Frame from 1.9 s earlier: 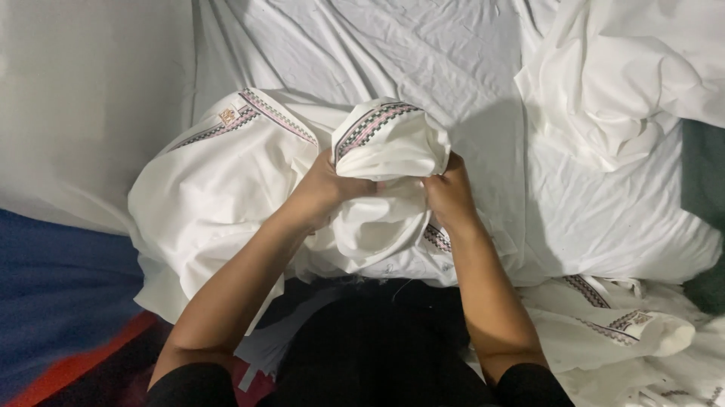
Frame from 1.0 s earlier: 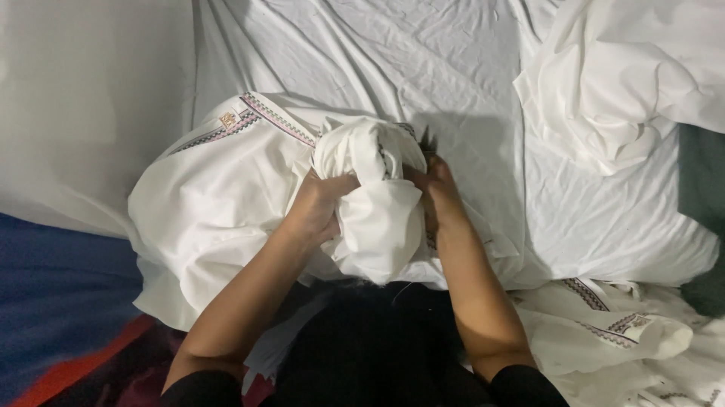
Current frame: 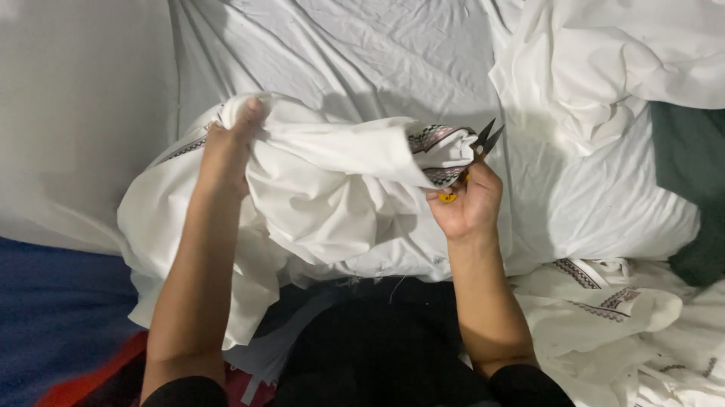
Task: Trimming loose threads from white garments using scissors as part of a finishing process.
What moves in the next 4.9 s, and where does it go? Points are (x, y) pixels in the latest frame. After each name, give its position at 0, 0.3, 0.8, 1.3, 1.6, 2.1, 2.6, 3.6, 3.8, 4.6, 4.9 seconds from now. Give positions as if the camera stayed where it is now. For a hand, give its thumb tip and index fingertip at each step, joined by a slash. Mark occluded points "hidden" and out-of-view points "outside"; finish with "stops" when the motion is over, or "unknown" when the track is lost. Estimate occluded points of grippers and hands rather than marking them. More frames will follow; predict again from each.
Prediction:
white shirt with embroidered trim: (283, 192) (278, 194) (276, 198) (271, 200) (267, 199) (262, 194) (260, 190) (265, 192) stops
yellow-handled thread snips: (473, 158) (474, 170) (465, 188) (444, 196) (438, 205) (448, 220) (514, 203) (488, 213) (520, 207) (437, 217) (443, 215)
left hand: (265, 96)/(267, 102) (223, 117)/(181, 105) (359, 182)/(366, 187) (363, 225)/(323, 178) (369, 218)/(360, 186) (356, 187)/(356, 188) (342, 173)/(350, 184) (352, 174)/(359, 185) (348, 174)/(356, 186) (376, 204)/(377, 200) (376, 209)/(375, 203)
right hand: (466, 149)/(458, 157) (433, 168)/(452, 149) (436, 181)/(441, 175) (410, 193)/(411, 185) (406, 207)/(412, 188) (399, 213)/(414, 190) (487, 191)/(488, 190) (468, 200)/(465, 202) (520, 193)/(509, 197) (404, 201)/(407, 202) (408, 203)/(420, 185)

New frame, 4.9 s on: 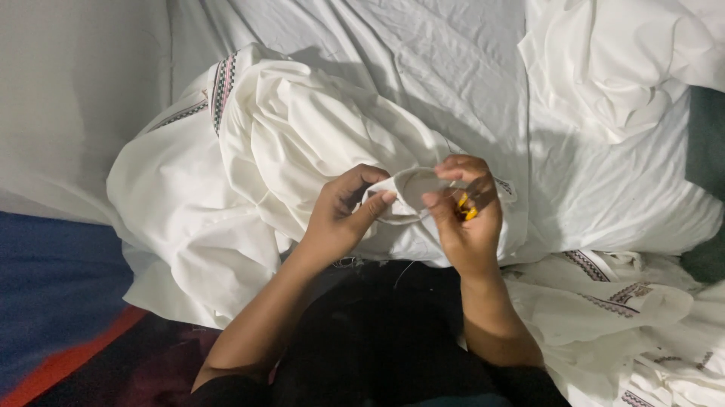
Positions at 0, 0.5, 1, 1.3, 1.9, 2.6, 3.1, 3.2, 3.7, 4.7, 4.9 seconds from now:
white shirt with embroidered trim: (278, 170) (284, 162) (320, 155) (322, 147) (302, 162) (305, 159) (306, 158) (306, 157) (307, 156) (284, 163) (320, 166)
yellow-handled thread snips: (468, 207) (553, 220) (561, 210) (547, 190) (503, 192) (479, 216) (474, 206) (475, 206) (510, 213) (483, 239) (441, 256)
left hand: (393, 197)/(393, 190) (366, 180)/(360, 123) (290, 111)/(259, 71) (317, 154)/(320, 115) (458, 213)/(450, 194) (443, 195)/(451, 184) (444, 194)/(452, 185) (445, 193)/(453, 185) (442, 199)/(450, 196) (346, 150)/(335, 105) (292, 114)/(286, 100)
right hand: (429, 192)/(444, 172) (517, 193)/(531, 208) (537, 185)/(542, 203) (509, 185)/(526, 182) (478, 186)/(487, 178) (469, 218)/(483, 194) (469, 213)/(479, 193) (470, 213)/(477, 193) (509, 208)/(501, 203) (459, 236)/(456, 219) (433, 254)/(420, 233)

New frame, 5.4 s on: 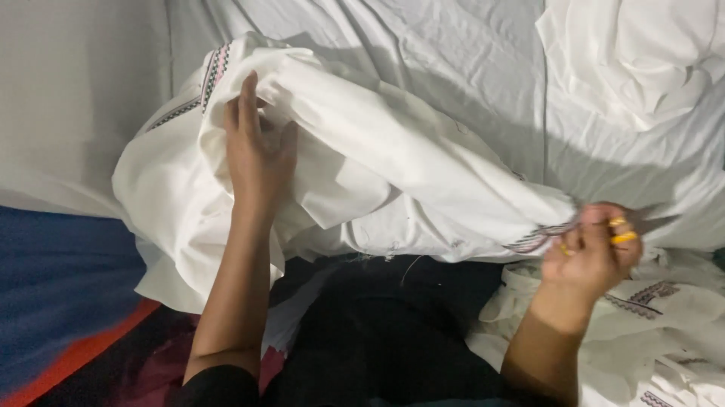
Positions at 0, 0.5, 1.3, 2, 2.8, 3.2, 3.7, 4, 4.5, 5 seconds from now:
white shirt with embroidered trim: (306, 158) (296, 156) (290, 161) (296, 133) (278, 148) (286, 143) (243, 128) (288, 99) (304, 111) (238, 108)
yellow-handled thread snips: (623, 230) (644, 214) (408, 159) outside (377, 113) (313, 50) (389, 58) outside outside outside
left hand: (292, 126)/(253, 77) (269, 159)/(250, 133) (263, 166)/(243, 144) (252, 115)/(226, 105) (194, 135)/(207, 89) (207, 137)/(226, 79) outside unknown
right hand: (587, 214)/(588, 219) (623, 197)/(626, 200) (386, 171)/(402, 140) outside (349, 109)/(352, 102) (286, 59)/(293, 59) (340, 66)/(369, 21) outside outside outside

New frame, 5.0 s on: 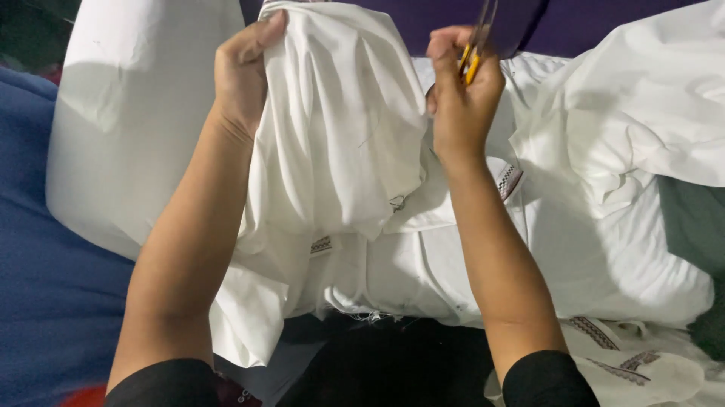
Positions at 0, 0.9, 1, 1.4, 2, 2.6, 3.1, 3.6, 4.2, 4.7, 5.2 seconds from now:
white shirt with embroidered trim: (328, 164) (321, 140) (323, 143) (307, 135) (303, 132) (308, 136) (307, 126) (356, 134) (349, 134) (342, 134) (365, 126)
yellow-handled thread snips: (471, 57) (464, 104) (418, 112) (380, 167) (372, 177) (365, 186) (395, 53) (426, 143) (456, 165) (456, 156) (484, 204)
tangle of dark thread: (398, 202) (374, 97) (374, 99) (375, 108) (357, 124) (341, 137) hidden hidden (379, 153) (422, 136) (442, 181)
left hand: (285, 19)/(317, 16) (285, 42)/(271, 38) (287, 52)/(274, 46) (257, 123)/(248, 113) (254, 148)/(250, 134) (260, 155)/(263, 140) (287, 74)/(296, 68) (298, 110)/(301, 103) (296, 163)/(263, 143) (280, 178)/(278, 178) (308, 52)/(285, 29)
right hand: (429, 43)/(430, 46) (426, 93)/(442, 82) (379, 106)/(394, 83) (371, 171)/(371, 174) (360, 199)/(360, 197) (358, 188)/(357, 197) (363, 47)/(371, 41) (407, 147)/(415, 140) (433, 151)/(437, 149) (434, 153)/(438, 155) (462, 203)/(465, 200)

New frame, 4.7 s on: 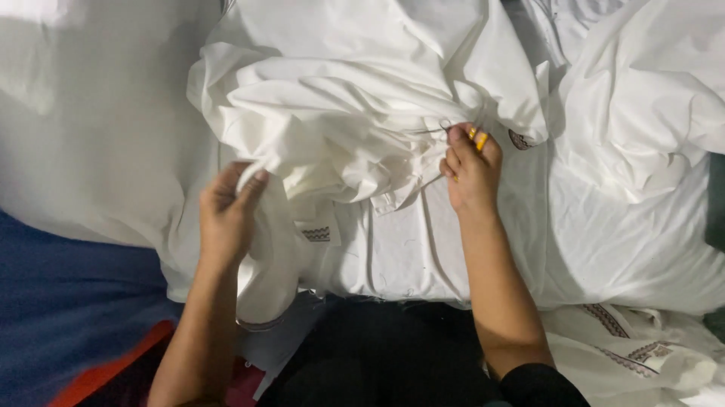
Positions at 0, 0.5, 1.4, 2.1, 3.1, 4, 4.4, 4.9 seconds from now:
white shirt with embroidered trim: (340, 113) (367, 111) (364, 104) (359, 100) (360, 112) (357, 108) (368, 109) (368, 109)
yellow-handled thread snips: (478, 137) (506, 197) (510, 145) (529, 173) (470, 166) hidden hidden (445, 241)
tangle of dark thread: (442, 128) (473, 236) (473, 236) (473, 236) (473, 236) (443, 253) hidden hidden
left hand: (266, 171)/(263, 171) (288, 11)/outside (336, 153)/(337, 141) (394, 154)/(409, 144) (332, 98)/(339, 104) (299, 93)/(304, 93) (365, 182)/(363, 175) (406, 253)/(405, 252)
right hand: (452, 132)/(456, 134) (481, 194)/(484, 189) (489, 145)/(492, 143) (498, 161)/(492, 171) (449, 161)/(461, 154) (439, 236)/(435, 245) (411, 247)/(415, 246) (447, 242)/(436, 236)

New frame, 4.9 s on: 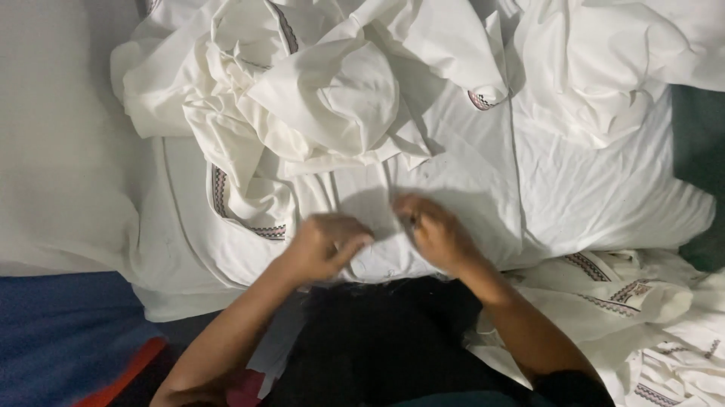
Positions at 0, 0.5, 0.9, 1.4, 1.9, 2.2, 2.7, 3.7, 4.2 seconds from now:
yellow-handled thread snips: (412, 219) (410, 123) (399, 236) (439, 171) (431, 161) (465, 158) (433, 183) (412, 206) (428, 170)
left hand: (370, 239)/(370, 237) (391, 271)/(388, 271) (341, 127)/(336, 85) (332, 210)/(327, 214) (379, 199)/(367, 177) (379, 263)/(374, 263) (382, 176)/(392, 156) (370, 141)/(369, 136) (357, 140)/(358, 136)
right hand: (415, 220)/(403, 216) (384, 120)/(394, 103) (386, 229)/(392, 234) (424, 179)/(435, 169) (415, 172)/(429, 162) (437, 159)/(438, 166) (414, 179)/(416, 188) (386, 198)/(389, 191) (402, 178)/(402, 184)

